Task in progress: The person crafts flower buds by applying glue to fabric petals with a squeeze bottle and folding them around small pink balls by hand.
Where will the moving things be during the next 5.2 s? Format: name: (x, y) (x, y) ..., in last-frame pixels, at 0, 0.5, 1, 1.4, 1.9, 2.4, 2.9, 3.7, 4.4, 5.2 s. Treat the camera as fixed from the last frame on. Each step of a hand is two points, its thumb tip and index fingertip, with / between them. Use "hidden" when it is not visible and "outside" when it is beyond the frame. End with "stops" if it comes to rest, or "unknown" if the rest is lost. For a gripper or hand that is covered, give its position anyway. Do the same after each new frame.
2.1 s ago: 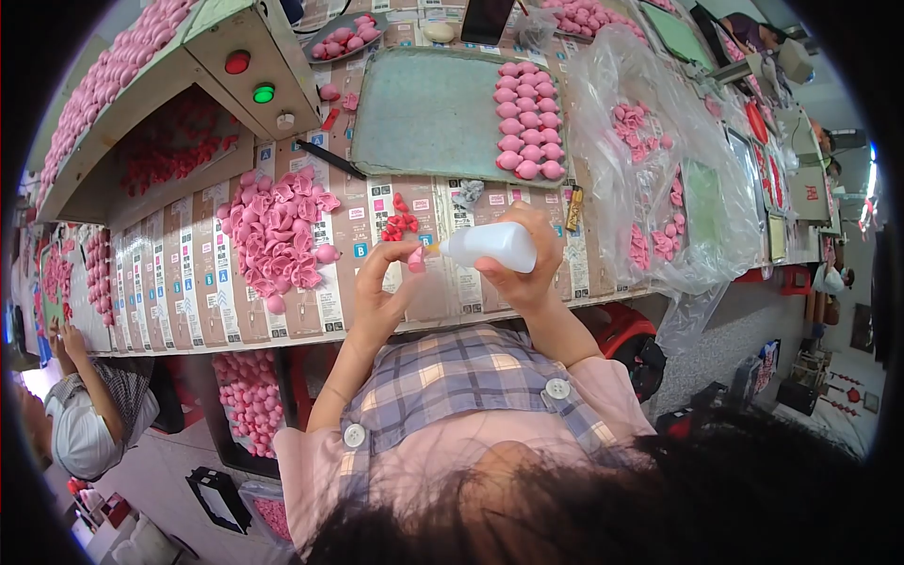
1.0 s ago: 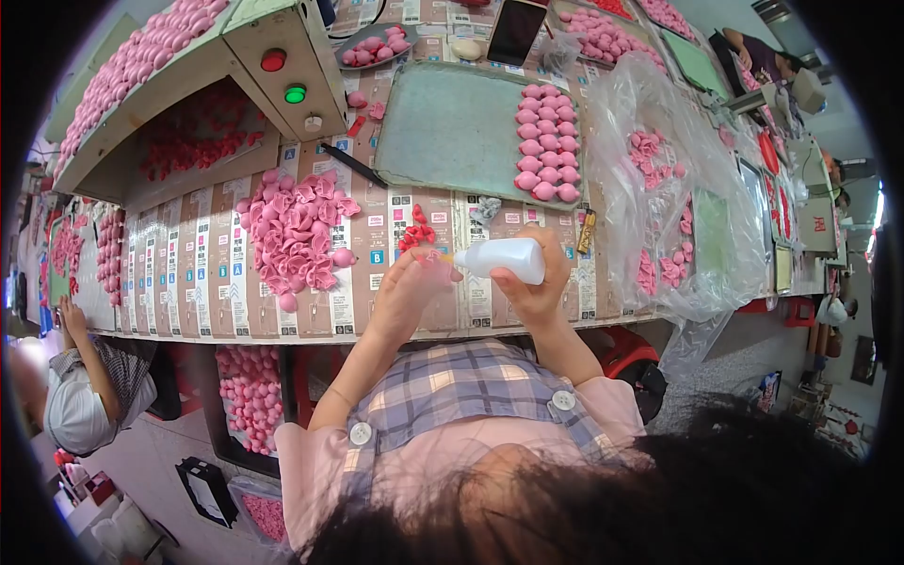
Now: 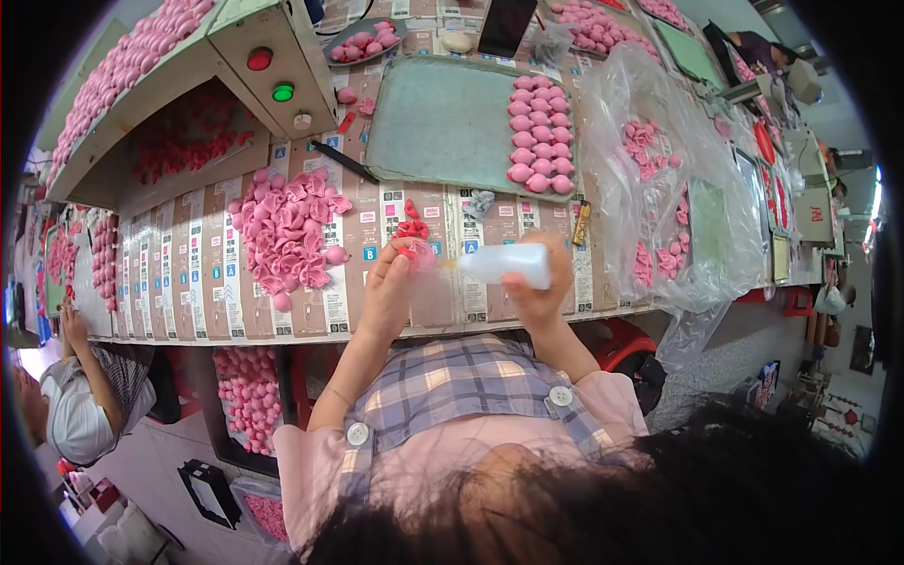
white squeeze glue bottle: (507, 264) (517, 217) (506, 220) stops
pink fabric petal with red tip: (418, 256) (394, 250) (378, 249) (384, 248) (415, 251) (403, 261) (410, 262) (419, 277) hidden hidden
small pink ball: hidden hidden hidden hidden (463, 256) (448, 257) (422, 260) (428, 280) hidden hidden
left hand: (401, 256)/(413, 242) (372, 250)/(385, 233) (360, 250)/(374, 235) (365, 248)/(380, 234) (402, 255)/(409, 234) (390, 266)/(399, 249) (404, 262)/(413, 251) (429, 289)/(423, 253) (427, 298)/(433, 258) (425, 300)/(434, 253)
right hand: (491, 275)/(520, 250) (509, 227)/(521, 206) (691, 228)/(696, 223) (685, 231)/(686, 227) (463, 268)/(462, 244) (451, 268)/(457, 248) (424, 281)/(434, 247) (429, 301)/(422, 260) (433, 304)/(432, 282) (431, 308)/(429, 289)

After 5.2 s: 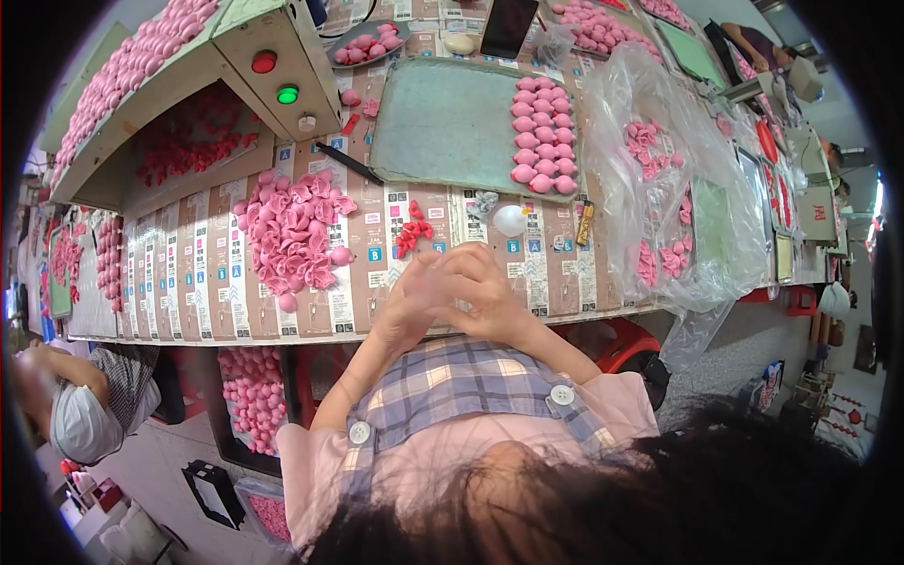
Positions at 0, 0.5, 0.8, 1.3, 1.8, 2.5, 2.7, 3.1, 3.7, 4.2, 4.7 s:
left hand: (430, 300)/(439, 254) (431, 301)/(444, 253) (429, 301)/(443, 254) (440, 298)/(434, 246) (443, 299)/(432, 255) (443, 292)/(440, 269) (446, 293)/(443, 271) (448, 294)/(446, 272) (449, 299)/(442, 275) (438, 304)/(433, 283) (450, 303)/(439, 271)
right hand: (435, 308)/(433, 289) (434, 308)/(433, 290) (434, 309)/(434, 291) (439, 306)/(438, 281) (452, 294)/(446, 262) (446, 289)/(439, 271) (448, 291)/(441, 272) (451, 291)/(443, 274) (453, 290)/(444, 275) (440, 306)/(436, 278) (460, 292)/(440, 267)

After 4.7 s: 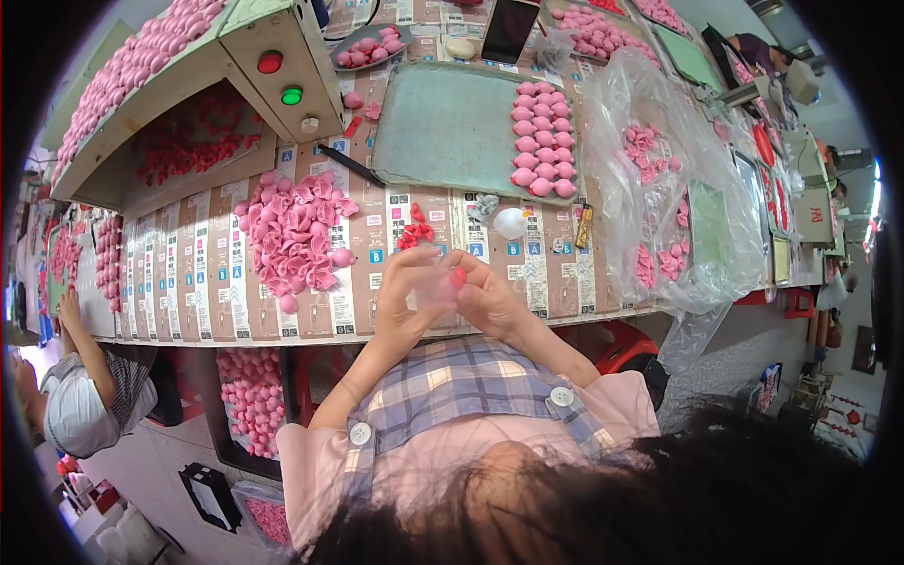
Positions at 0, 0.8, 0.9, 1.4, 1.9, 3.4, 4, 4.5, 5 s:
pink fabric petal with red tip: (449, 284) (453, 284) (455, 282) (565, 147) hidden (513, 83) stops
pink fabric petal: (340, 257) (340, 257) (340, 257) (340, 257) (340, 257) (420, 257) (429, 263) (440, 255) (422, 255)
small red fabric piece: hidden hidden hidden hidden hidden (440, 255) (438, 256) (425, 257) (411, 259)
left hand: (453, 303)/(442, 271) (449, 299)/(445, 268) (450, 297)/(446, 266) (437, 278)/(431, 248) (318, 267)/(318, 256) (417, 258)/(419, 243) (424, 267)/(425, 255) (445, 282)/(432, 241) (410, 255)/(420, 231)
right hand: (463, 292)/(443, 267) (459, 298)/(450, 269) (459, 300)/(452, 267) (560, 150)/(561, 132) (499, 84)/(501, 76) (445, 263)/(433, 248) (441, 264)/(434, 253) (453, 255)/(443, 248) (526, 232)/(543, 214)

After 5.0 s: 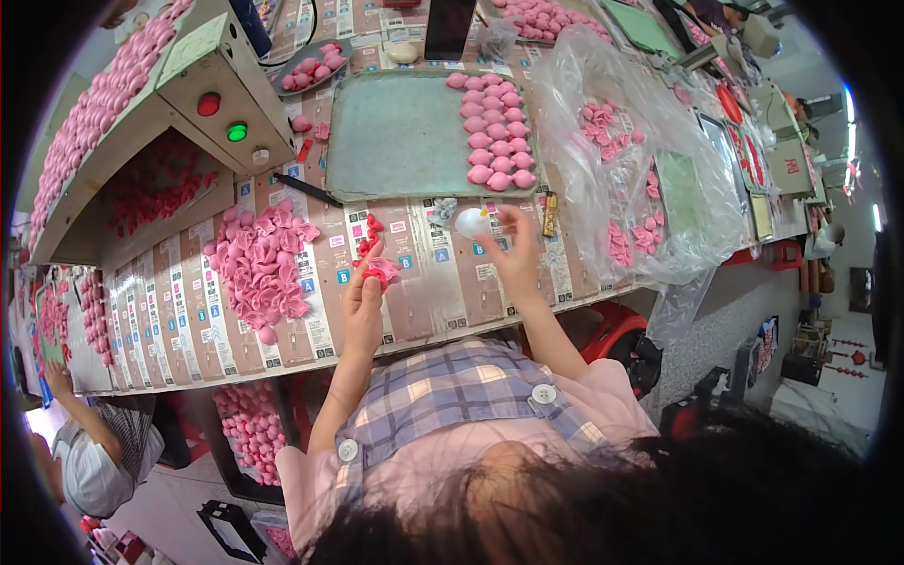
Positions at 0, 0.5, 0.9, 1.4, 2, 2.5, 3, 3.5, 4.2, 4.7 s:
white squeeze glue bottle: (473, 222) (490, 232) (472, 251) (454, 251) (452, 258) (461, 250) (445, 254) (454, 259) (452, 262) (440, 268)
left hand: (370, 274)/(379, 247) (369, 278)/(381, 257) (383, 282)/(394, 269) (383, 282)/(402, 270) (400, 292)/(395, 268) (367, 275)/(392, 263) (371, 277)/(394, 266) (367, 275)/(391, 263) (363, 277)/(379, 261) (371, 279)/(381, 262)
right hand: (486, 231)/(502, 211) (471, 252)/(485, 215) (441, 279)/(474, 235) (417, 273)/(455, 231) (415, 280)/(448, 239) (432, 267)/(464, 229) (414, 274)/(447, 234) (426, 277)/(457, 239) (426, 282)/(451, 242) (415, 287)/(441, 251)

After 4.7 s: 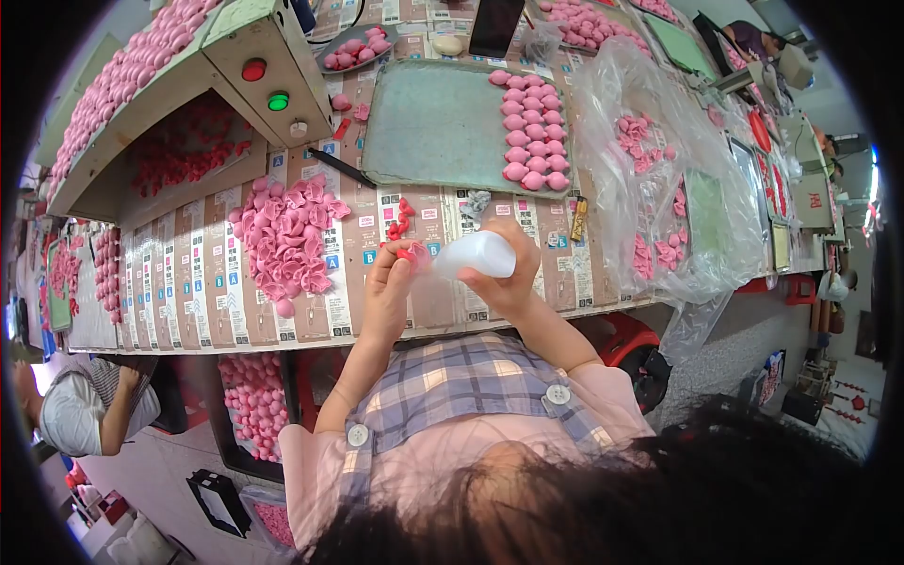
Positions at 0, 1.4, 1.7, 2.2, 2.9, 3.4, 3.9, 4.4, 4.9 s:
white squeeze glue bottle: (475, 256) (506, 220) stops
pink fabric petal: (418, 257) (373, 231) (379, 237) (408, 240) (436, 256) (432, 256) (437, 276) hidden hidden
small red fabric piece: (405, 254) hidden hidden (398, 246) (427, 258) (427, 256) hidden hidden hidden
small pink ball: hidden hidden hidden (525, 254) (458, 255) (446, 254) (442, 278) hidden hidden
left hand: (402, 260)/(413, 244) (355, 232)/(376, 231) (356, 238)/(381, 232) (387, 240)/(404, 228) (426, 260)/(436, 246) (431, 262)/(436, 244) (442, 280)/(442, 246) (440, 286)/(438, 253) (432, 286)/(443, 256)
right hand: (450, 271)/(479, 238) (676, 239)/(679, 236) (675, 237)/(679, 231) (522, 260)/(534, 251) (459, 272)/(467, 247) (453, 270)/(459, 245) (443, 298)/(440, 261) (442, 300)/(439, 273) (440, 304)/(439, 275)

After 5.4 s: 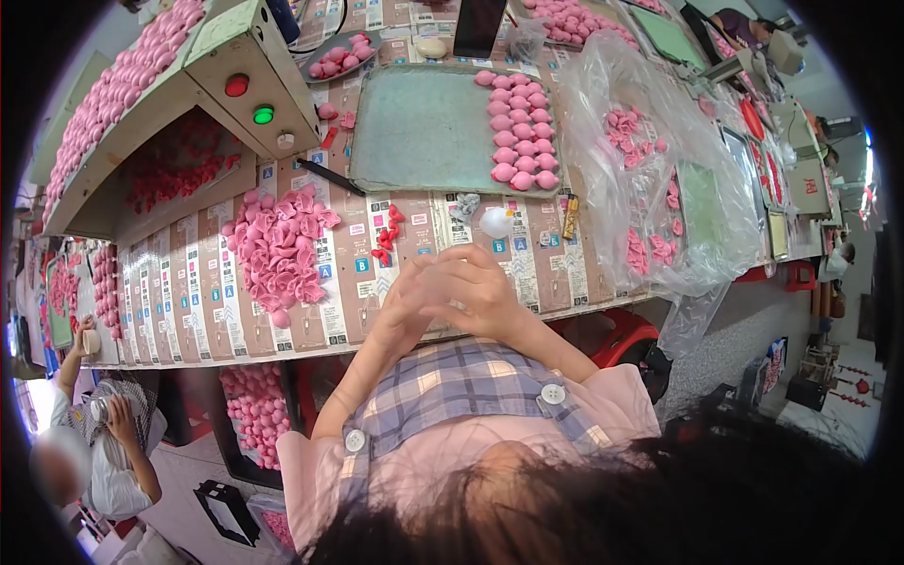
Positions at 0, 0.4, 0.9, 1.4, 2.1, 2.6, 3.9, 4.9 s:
pink fabric petal: hidden hidden hidden (429, 280) (450, 272) (444, 278) (433, 360) (431, 323)
left hand: (420, 290)/(437, 260) (418, 288)/(439, 257) (439, 292)/(422, 250) (438, 290)/(429, 258) (449, 296)/(436, 255) (445, 296)/(435, 270) (430, 368)/(413, 334) (431, 328)/(431, 289)
right hand: (429, 310)/(428, 282) (429, 310)/(428, 282) (437, 301)/(432, 269) (439, 296)/(439, 268) (453, 289)/(448, 258) (451, 289)/(440, 266) (439, 379)/(439, 351) (432, 332)/(427, 311)

